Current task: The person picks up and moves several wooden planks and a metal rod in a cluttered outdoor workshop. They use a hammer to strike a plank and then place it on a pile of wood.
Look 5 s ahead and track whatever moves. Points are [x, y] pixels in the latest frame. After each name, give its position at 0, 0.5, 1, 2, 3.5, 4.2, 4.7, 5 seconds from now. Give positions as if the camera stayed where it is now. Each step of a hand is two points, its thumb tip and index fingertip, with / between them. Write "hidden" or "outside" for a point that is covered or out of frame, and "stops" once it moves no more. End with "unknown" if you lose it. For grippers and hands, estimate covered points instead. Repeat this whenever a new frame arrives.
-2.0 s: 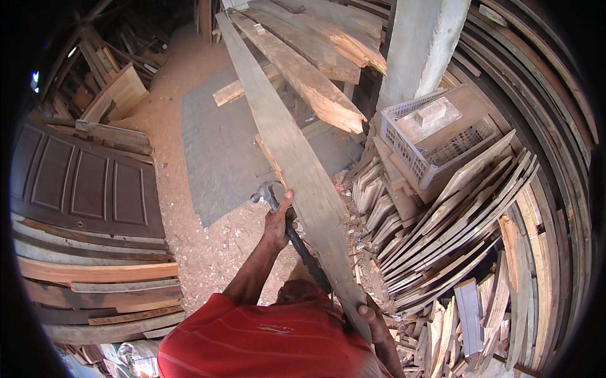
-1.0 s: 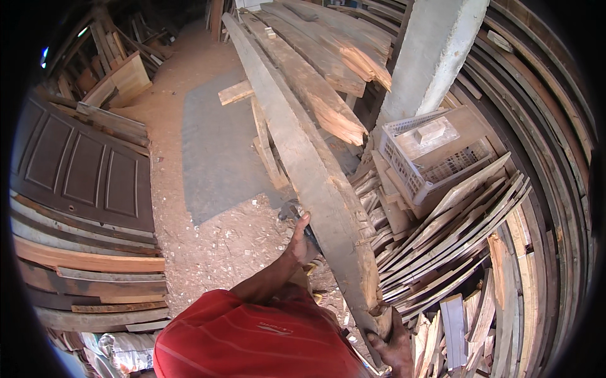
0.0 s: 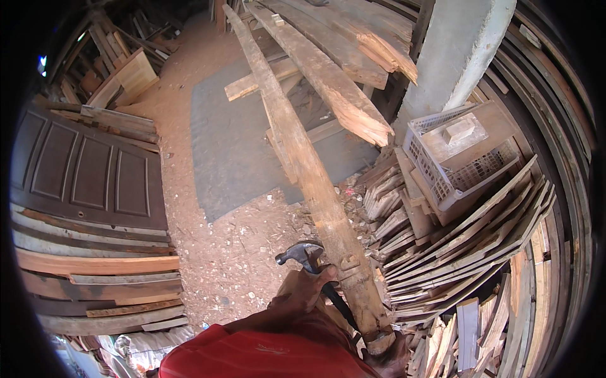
long wooden plank with notched end: [301, 156] [285, 173] [292, 198] [318, 191] stops
claw hammer with black wrapped handle: [325, 286] [297, 284] [289, 278] [313, 344] outside outside outside outside
left hand: [333, 267]/[332, 254] [304, 275]/[312, 258] [288, 254]/[301, 250] [287, 296]/[307, 276] [355, 250]/[356, 223] [347, 264]/[346, 227] [348, 246]/[341, 215] [349, 253]/[345, 221]
right hand: [364, 348]/[392, 330] [346, 349]/[374, 339] [328, 360]/[368, 342] [289, 355]/[294, 355] [326, 359]/[342, 357] outside outside outside/[385, 371]

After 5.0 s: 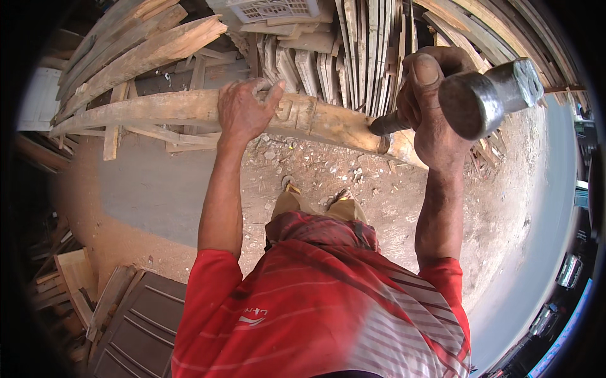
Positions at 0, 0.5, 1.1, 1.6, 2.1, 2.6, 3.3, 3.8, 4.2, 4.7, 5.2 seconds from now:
claw hammer with black wrapped handle: [437, 106] [515, 181] [467, 162] [380, 198] [420, 192] [490, 181] [449, 155] [447, 107] [435, 88] [388, 55] [389, 49]
left hand: [287, 87]/[259, 83] [281, 86]/[256, 85] [279, 85]/[260, 81] [362, 180]/[354, 163] [352, 158]/[353, 157] [339, 155]/[328, 103] [330, 147]/[318, 93] [327, 147]/[317, 93] [331, 149]/[319, 97] [333, 145]/[322, 99] [331, 143]/[321, 99]
right hand: [426, 73]/[418, 70] [564, 194]/[542, 148] [445, 157]/[443, 156] [376, 210]/[385, 195] [436, 239]/[427, 190] [521, 192]/[495, 175] [442, 163]/[431, 141] [440, 73]/[436, 93] [413, 51]/[419, 81] [349, 31]/[355, 49] [345, 26]/[365, 43]

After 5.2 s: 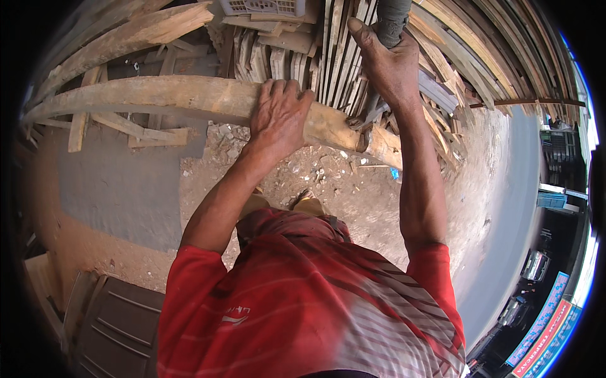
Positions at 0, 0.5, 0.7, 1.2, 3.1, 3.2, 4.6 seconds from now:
claw hammer with black wrapped handle: [386, 57] [438, 124] [450, 171] [394, 220] [469, 243] [469, 245] [359, 182]
left hand: [310, 141]/[304, 97] [310, 147]/[305, 99] [310, 147]/[304, 97] [305, 148]/[297, 95] [310, 146]/[305, 98] [311, 146]/[305, 98] [328, 132]/[306, 94]
right hand: [352, 30]/[364, 48] [447, 106]/[438, 105] [451, 162]/[444, 150] [407, 230]/[393, 202] [449, 251]/[431, 210] [456, 258]/[439, 212] [349, 190]/[347, 200]

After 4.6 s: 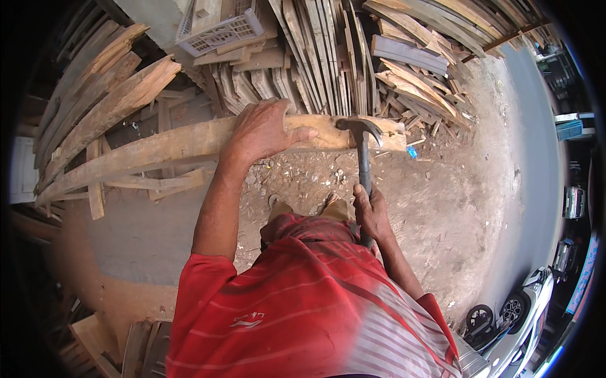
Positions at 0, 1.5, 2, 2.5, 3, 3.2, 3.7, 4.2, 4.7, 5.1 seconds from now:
claw hammer with black wrapped handle: [365, 175] [361, 177] [363, 174] [360, 158] [355, 165] [372, 170] [382, 161] [356, 152] [358, 161] [372, 169]
left hand: [314, 137]/[284, 108] [328, 114]/[312, 102] [303, 146]/[274, 107] [280, 110]/[269, 102] [275, 105]/[263, 99] [275, 102]/[260, 94] [275, 101]/[261, 92] [276, 100]/[263, 91] [276, 99]/[263, 91] [276, 101]/[262, 97]
right hand: [357, 185]/[359, 196] [353, 185]/[353, 193] [354, 183]/[357, 192] [349, 170]/[356, 175] [343, 176]/[354, 178] [351, 193]/[357, 188] [361, 178]/[366, 183] [342, 167]/[350, 173] [344, 163]/[350, 174] [348, 165]/[355, 171]

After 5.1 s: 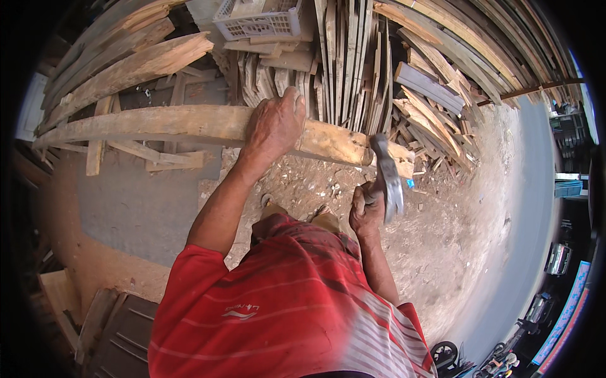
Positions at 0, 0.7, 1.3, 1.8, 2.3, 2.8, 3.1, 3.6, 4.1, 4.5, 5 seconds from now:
claw hammer with black wrapped handle: [375, 189] [356, 183] [385, 193] [358, 181] [418, 267] [444, 264] [361, 178] [415, 268] [459, 272] [362, 175] [364, 185]
right hand: [354, 181]/[359, 187] [341, 186]/[348, 191] [361, 213]/[360, 226] [345, 194]/[347, 203] [401, 261]/[391, 230] [423, 256]/[415, 226] [346, 194]/[344, 205] [385, 245]/[386, 221] [440, 270]/[428, 234] [350, 192]/[350, 203] [355, 197]/[357, 203]

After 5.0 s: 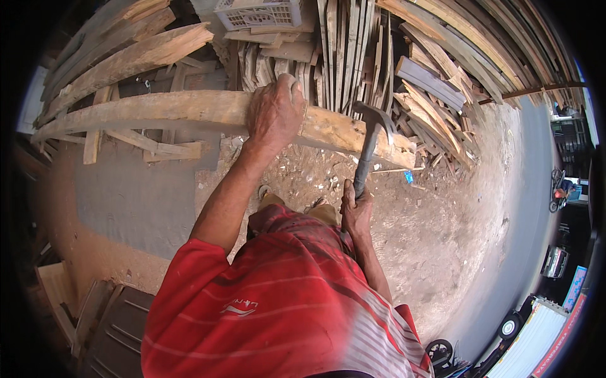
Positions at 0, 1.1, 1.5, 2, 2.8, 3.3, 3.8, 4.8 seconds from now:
claw hammer with black wrapped handle: [362, 175] [451, 267] [365, 172] [355, 175] [390, 170] [349, 168] [386, 173] [363, 176]
left hand: [301, 90]/[287, 82] [300, 88]/[283, 79] [300, 86]/[288, 80] [306, 74]/[292, 69] [307, 86]/[297, 80] [308, 82]/[297, 74] [309, 86]/[299, 77] [305, 99]/[291, 92]
right hand: [353, 187]/[354, 194] [431, 262]/[425, 226] [350, 196]/[352, 202] [340, 191]/[344, 194] [368, 196]/[364, 199] [338, 187]/[343, 192] [365, 182]/[367, 192] [354, 185]/[358, 190]

